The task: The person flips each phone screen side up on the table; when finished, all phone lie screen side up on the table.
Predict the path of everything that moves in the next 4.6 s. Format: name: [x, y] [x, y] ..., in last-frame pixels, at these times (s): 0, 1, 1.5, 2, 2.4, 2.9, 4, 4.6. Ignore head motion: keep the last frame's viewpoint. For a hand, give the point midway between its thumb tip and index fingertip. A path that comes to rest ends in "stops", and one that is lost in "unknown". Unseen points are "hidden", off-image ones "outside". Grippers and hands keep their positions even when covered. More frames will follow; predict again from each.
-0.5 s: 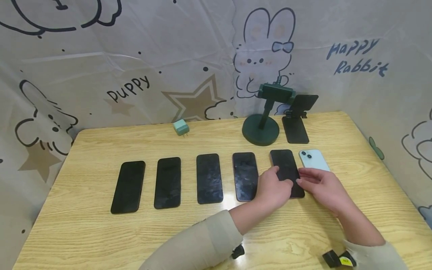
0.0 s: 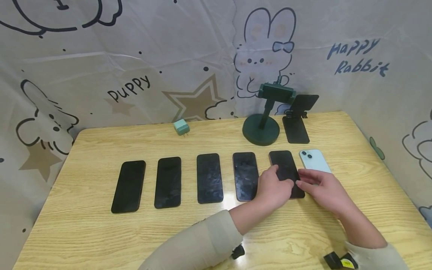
light blue smartphone: [317, 170] [320, 173] [320, 173] [326, 170] [331, 168] [330, 164] [334, 171] [328, 172]
left hand: [281, 170] [310, 170] unknown
right hand: [295, 174] [324, 165] [327, 167] [329, 168] [333, 170] [330, 167] [339, 167] [336, 167]

